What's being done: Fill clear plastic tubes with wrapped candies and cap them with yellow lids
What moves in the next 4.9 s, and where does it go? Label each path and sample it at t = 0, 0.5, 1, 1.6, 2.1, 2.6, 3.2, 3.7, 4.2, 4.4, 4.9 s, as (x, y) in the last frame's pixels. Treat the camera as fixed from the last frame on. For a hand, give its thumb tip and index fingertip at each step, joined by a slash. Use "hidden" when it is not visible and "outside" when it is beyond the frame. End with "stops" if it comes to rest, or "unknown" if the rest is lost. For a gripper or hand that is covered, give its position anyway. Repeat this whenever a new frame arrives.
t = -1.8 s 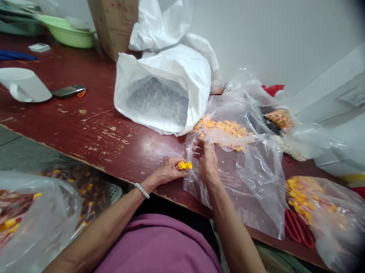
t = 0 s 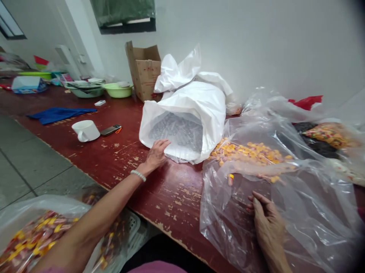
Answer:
small bunch of clear plastic tubes: hidden hidden hidden (184, 176) (183, 178) (181, 178) (184, 178) (186, 174) (183, 180) (184, 180) (183, 184)
left hand: (161, 151)/(170, 143) (178, 144)/(189, 138) (179, 146)/(184, 143) (183, 175)/(187, 174) (181, 183)/(187, 172) (173, 176)/(174, 171) (188, 181)/(186, 176) (177, 176)/(175, 169) (178, 175)/(178, 170) (180, 177)/(181, 175) (186, 193)/(192, 182)
right hand: (253, 198)/(253, 192) (249, 197)/(247, 192) (250, 197)/(248, 192) (239, 201)/(234, 192) (187, 183)/(185, 177) (187, 183)/(186, 180) (186, 182)/(185, 176) (189, 178)/(187, 173) (191, 183)/(189, 176) stops

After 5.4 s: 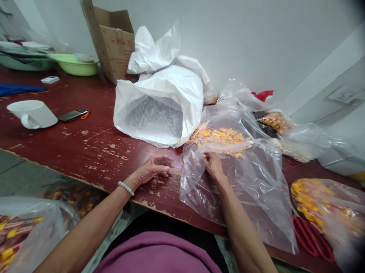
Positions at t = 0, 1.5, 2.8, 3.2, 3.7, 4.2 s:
small bunch of clear plastic tubes: (164, 162) (169, 162) (174, 171) (173, 166) (173, 164) (175, 167)
yellow lid with wrapped candy: hidden (176, 162) (177, 169) (174, 163) (173, 161) (177, 164)
left hand: (170, 169)/(172, 161) (178, 168)/(175, 160) (182, 180)/(181, 174) (181, 175)/(179, 169) (180, 171)/(178, 167) (182, 176)/(180, 170)

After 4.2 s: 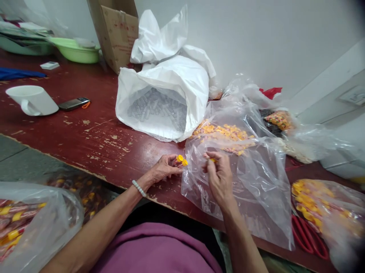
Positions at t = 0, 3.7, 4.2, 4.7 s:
handful of clear plastic tubes: hidden hidden (170, 126) (173, 142)
left hand: (185, 171)/(183, 164) (188, 121)/(190, 117) (172, 130)/(174, 126) (174, 148)/(174, 136)
right hand: (210, 163)/(206, 154) (218, 150)/(217, 147) (218, 150)/(216, 146) unknown

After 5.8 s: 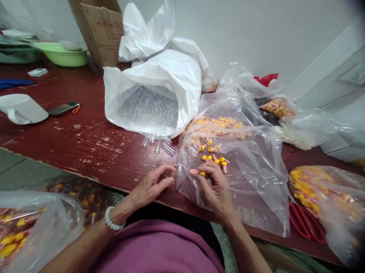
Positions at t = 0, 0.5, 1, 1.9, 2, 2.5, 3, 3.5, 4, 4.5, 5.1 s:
yellow-capped candy tube: (197, 173) (189, 188) (191, 188) (169, 149) (168, 154) (172, 174) (171, 176) (168, 176) (90, 187) hidden hidden
yellow-capped candy tube: hidden hidden hidden (222, 163) (211, 160) (182, 171) (180, 174) (179, 174) (105, 178) hidden hidden
left hand: (170, 176)/(174, 171) (187, 191)/(191, 194) (188, 185)/(194, 184) (168, 151)/(173, 149) (173, 158)/(175, 155) (181, 177)/(184, 176) (182, 181)/(184, 180) (179, 182)/(182, 179) (106, 184)/(108, 173) outside (141, 145)/(149, 137)
right hand: (202, 174)/(200, 170) (198, 166)/(198, 157) (212, 158)/(209, 150) (220, 162)/(221, 162) (211, 161)/(214, 160) (173, 191)/(182, 169) (173, 191)/(179, 174) (168, 193)/(178, 167) (161, 192)/(167, 168) (164, 189)/(164, 179) (168, 186)/(164, 179)

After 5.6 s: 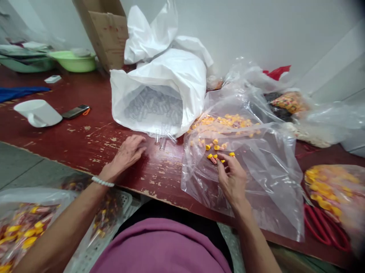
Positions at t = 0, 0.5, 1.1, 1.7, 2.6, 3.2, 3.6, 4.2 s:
yellow-capped candy tube: (220, 160) (207, 158) (181, 177) (159, 144) (168, 175) (169, 176) (51, 196) hidden
yellow-capped candy tube: hidden hidden (215, 163) (214, 161) (181, 174) (179, 173) (70, 183) hidden
left hand: (147, 149)/(150, 144) (181, 185)/(186, 177) (184, 180)/(188, 180) (157, 145)/(164, 142) (183, 184)/(186, 178) (182, 181)/(185, 169) (84, 189)/(80, 180) unknown
right hand: (215, 162)/(212, 155) (206, 161)/(206, 155) (182, 191)/(180, 178) (215, 163)/(215, 157) (188, 175)/(186, 169) (183, 190)/(184, 170) (217, 173)/(218, 165) (211, 170)/(212, 164)

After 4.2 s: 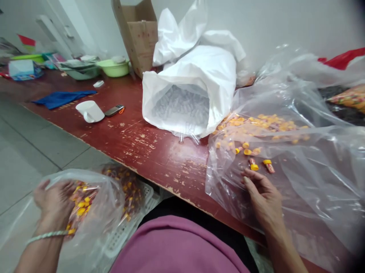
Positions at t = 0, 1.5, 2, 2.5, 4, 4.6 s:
yellow-capped candy tube: (253, 165) (213, 182) (202, 182) (195, 170) (208, 163) (207, 168)
yellow-capped candy tube: (269, 165) (269, 165) (269, 165) (269, 165) (219, 170) (214, 177)
right hand: (244, 178)/(244, 171) (219, 184)/(218, 169) (216, 195)/(202, 186) (265, 176)/(258, 165) (208, 189)/(225, 161) (200, 197)/(212, 169)

